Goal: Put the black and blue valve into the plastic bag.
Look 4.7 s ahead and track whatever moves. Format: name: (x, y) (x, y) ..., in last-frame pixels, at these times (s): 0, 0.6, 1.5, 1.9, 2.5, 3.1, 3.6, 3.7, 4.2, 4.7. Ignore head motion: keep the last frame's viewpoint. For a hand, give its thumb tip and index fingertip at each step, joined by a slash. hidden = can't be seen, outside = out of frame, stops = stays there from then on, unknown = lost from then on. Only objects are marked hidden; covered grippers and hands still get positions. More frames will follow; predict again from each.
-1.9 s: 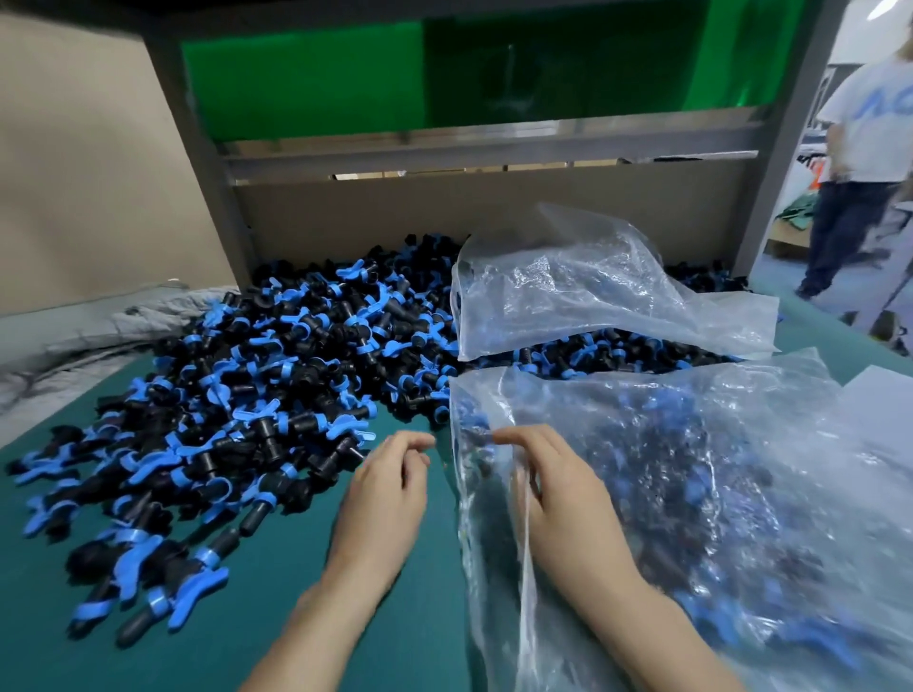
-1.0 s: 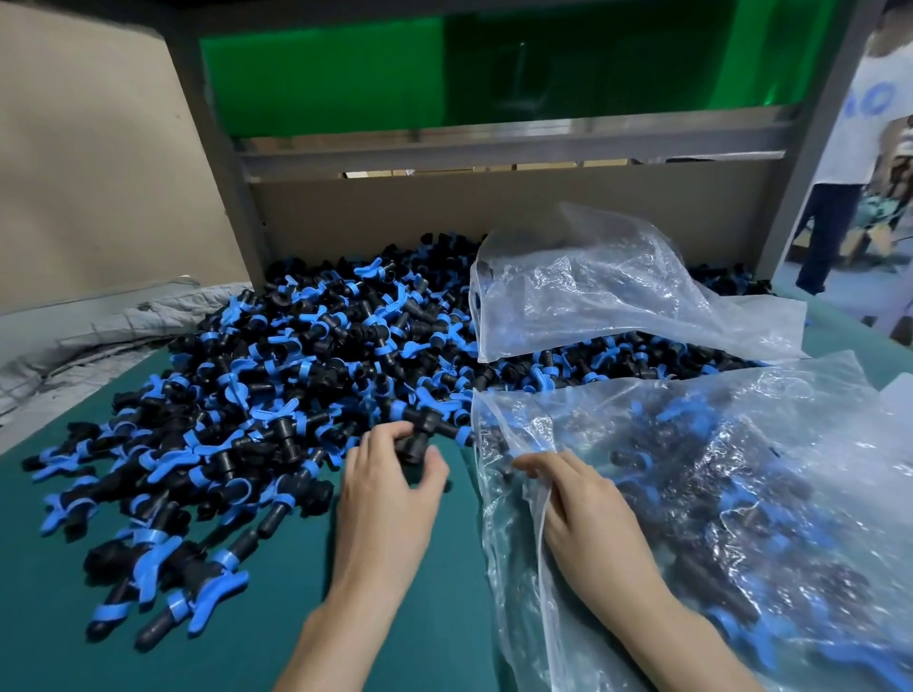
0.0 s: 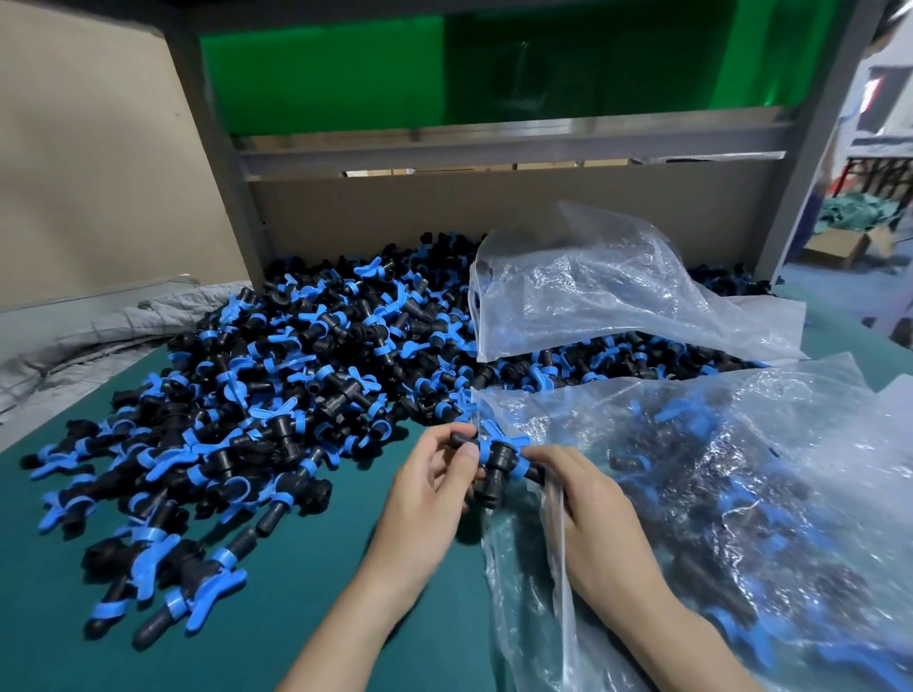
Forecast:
clear plastic bag of valves: (702, 521) (699, 521) (711, 525) (734, 530) (738, 531) (709, 514) (696, 502) (700, 499) (708, 519) (707, 516)
black and blue valve: (499, 459) (453, 438) (486, 446) hidden hidden hidden hidden hidden hidden hidden
black and blue valve: hidden hidden hidden (465, 426) (465, 426) (457, 413) (450, 400) (462, 412) (439, 434) (442, 431)
left hand: (472, 450)/(479, 438) (417, 431)/(436, 447) (452, 442)/(460, 437) (525, 472)/(539, 462) unknown
right hand: (548, 484)/(514, 452) (544, 478)/(513, 446) (556, 465)/(534, 411) (542, 466)/(536, 396) (577, 435)/(528, 391) (579, 480)/(532, 434) (579, 481)/(534, 435) (576, 480)/(530, 434) (563, 473)/(536, 444) (568, 473)/(536, 445)

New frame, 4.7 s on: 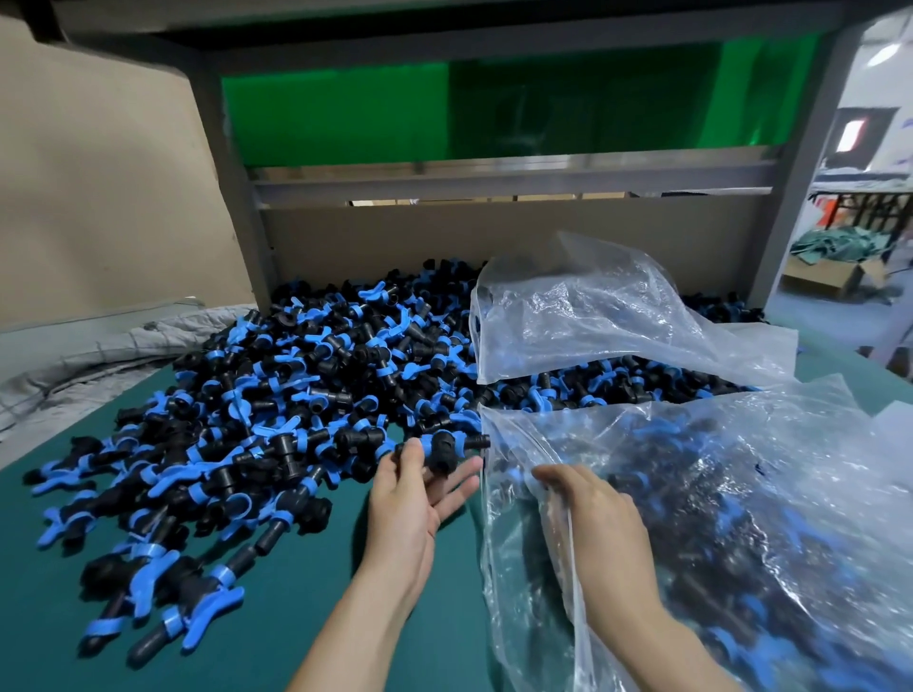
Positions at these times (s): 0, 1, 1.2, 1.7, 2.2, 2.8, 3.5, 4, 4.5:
clear plastic bag of valves: (705, 539) (707, 540) (704, 539) (704, 541) (704, 544) (703, 547) (732, 567) (761, 559) (733, 552)
black and blue valve: (442, 451) (447, 440) (450, 440) (452, 436) (475, 443) (480, 447) (502, 480) hidden hidden
left hand: (415, 438)/(435, 446) (412, 432)/(437, 455) (416, 432)/(441, 461) (422, 439)/(443, 481) (447, 451)/(464, 470) (449, 450)/(464, 471) (470, 484)/(472, 471) unknown
right hand: (566, 495)/(535, 466) (579, 503)/(538, 465) (574, 501)/(536, 465) (568, 499)/(535, 469) (571, 498)/(536, 469) (574, 500)/(538, 468) (558, 458)/(535, 418) (570, 449)/(528, 390) (551, 481)/(526, 438)

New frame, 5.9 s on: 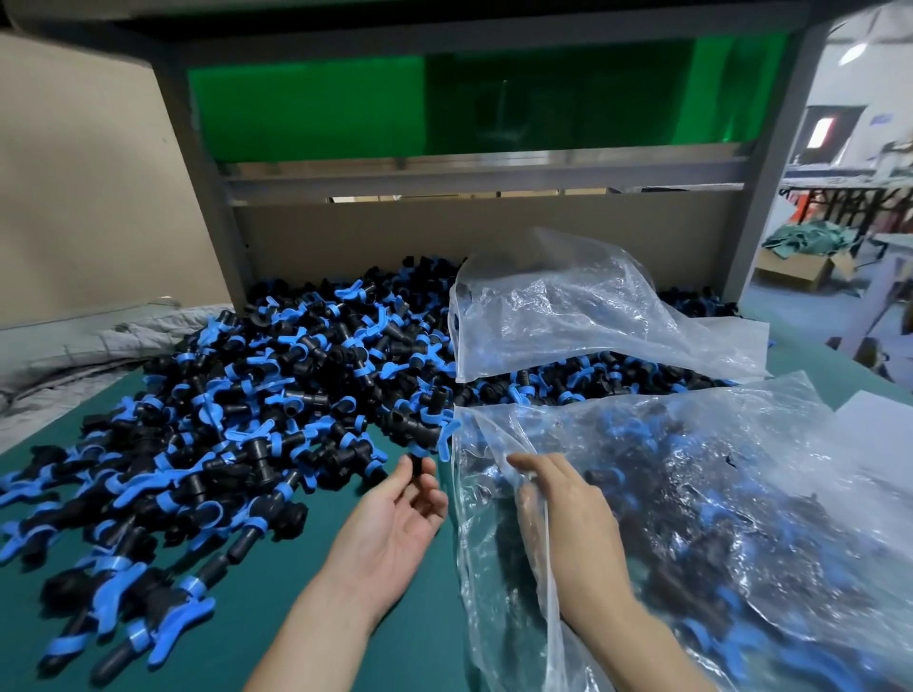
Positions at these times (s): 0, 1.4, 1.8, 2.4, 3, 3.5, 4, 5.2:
clear plastic bag of valves: (685, 539) (706, 541) (701, 532) (693, 519) (688, 521) (687, 523) (685, 523) (686, 535)
black and blue valve: (425, 435) (465, 465) hidden hidden hidden hidden hidden hidden
black and blue valve: hidden hidden hidden hidden hidden (449, 439) (474, 459) (462, 459)
left hand: (414, 457)/(432, 457) (422, 459)/(431, 481) unknown
right hand: (538, 489)/(506, 456) (538, 449)/(515, 411) unknown

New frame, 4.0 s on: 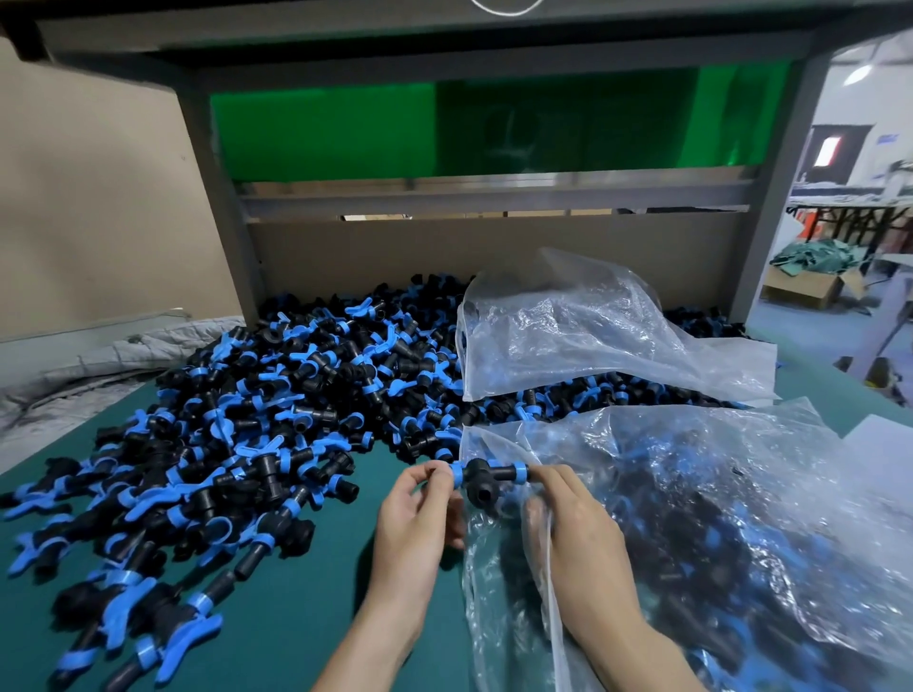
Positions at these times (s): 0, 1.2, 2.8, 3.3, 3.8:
clear plastic bag of valves: (692, 549) (694, 562) (695, 567) (707, 567) (720, 567)
left hand: (446, 468)/(453, 471) (436, 460)/(435, 503) (445, 466)/(449, 472) unknown
right hand: (530, 492)/(513, 469) (538, 499)/(513, 467) (539, 487)/(517, 450) unknown

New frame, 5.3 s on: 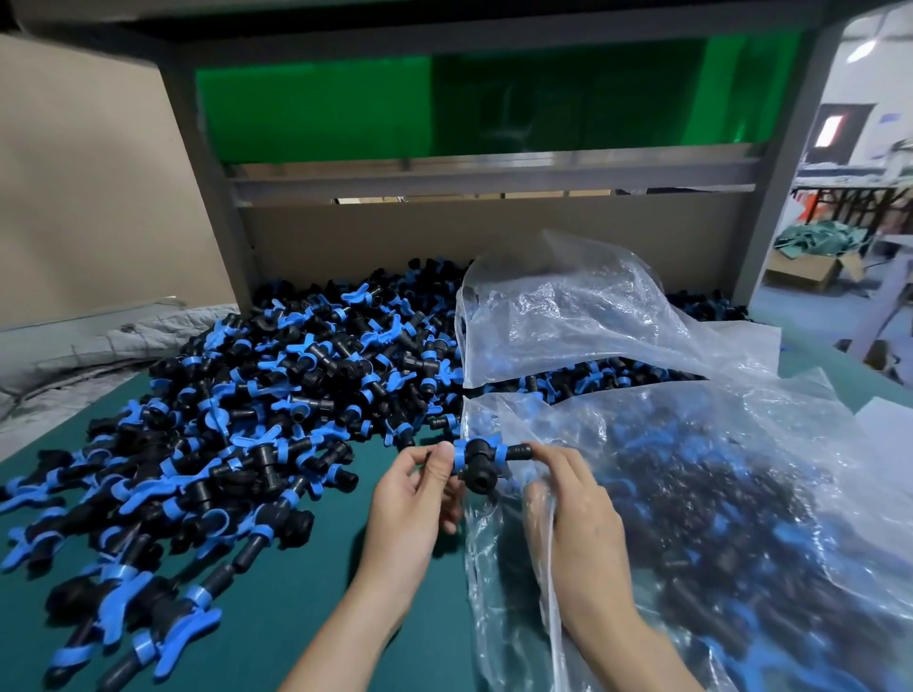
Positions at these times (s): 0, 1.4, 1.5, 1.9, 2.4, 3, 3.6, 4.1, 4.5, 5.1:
clear plastic bag of valves: (692, 531) (685, 531) (686, 532) (687, 534) (688, 536) (745, 555) (727, 546) (697, 544) stops
black and blue valve: (481, 459) (473, 456) (473, 457) (480, 458) (453, 458) hidden hidden hidden hidden hidden
black and blue valve: hidden hidden hidden hidden hidden hidden hidden hidden (397, 415) (488, 448)
left hand: (449, 448)/(455, 462) (439, 443)/(442, 487) (439, 443)/(442, 489) (447, 448)/(451, 470) (415, 434)/(418, 486) (504, 456)/(522, 447) (437, 463)/(460, 456) (423, 445)/(406, 421) (406, 437)/(399, 437) (454, 465)/(467, 457)
right hand: (538, 481)/(522, 445) (532, 487)/(514, 447) (531, 484)/(513, 447) (535, 483)/(520, 447) (535, 487)/(513, 443) (557, 427)/(532, 370) (535, 470)/(519, 428) (545, 491)/(518, 457) stops

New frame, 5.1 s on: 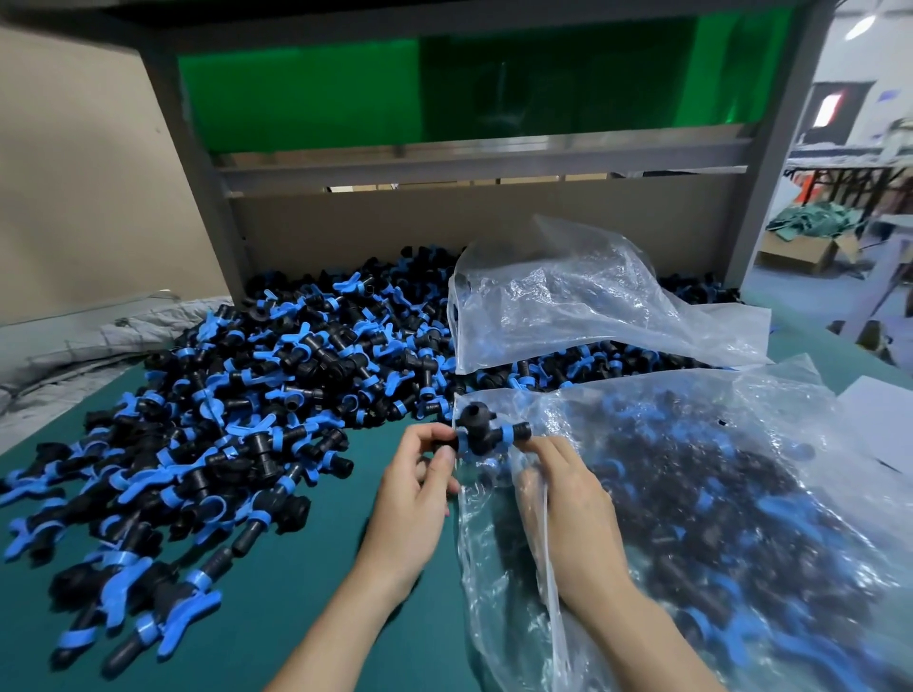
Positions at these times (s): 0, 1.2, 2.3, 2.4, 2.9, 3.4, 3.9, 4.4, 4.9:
clear plastic bag of valves: (685, 521) (687, 526) (686, 528) (686, 527) (687, 528) (697, 532) (727, 530) (691, 523) (690, 519)
black and blue valve: (479, 432) (481, 435) (481, 439) (480, 439) (451, 431) (474, 470) hidden hidden hidden
left hand: (446, 449)/(458, 442) (446, 449)/(454, 439) (450, 450)/(454, 438) (451, 450)/(453, 438) (413, 430)/(429, 434) (435, 453)/(450, 462) (526, 448)/(506, 431) (396, 462)/(414, 453) (432, 421)/(422, 385)
right hand: (532, 471)/(509, 442) (525, 475)/(505, 433) (535, 485)/(500, 438) (536, 486)/(501, 440) (527, 479)/(501, 434) (531, 458)/(514, 406) (547, 401)/(527, 344) (522, 467)/(503, 424) (551, 482)/(511, 426)

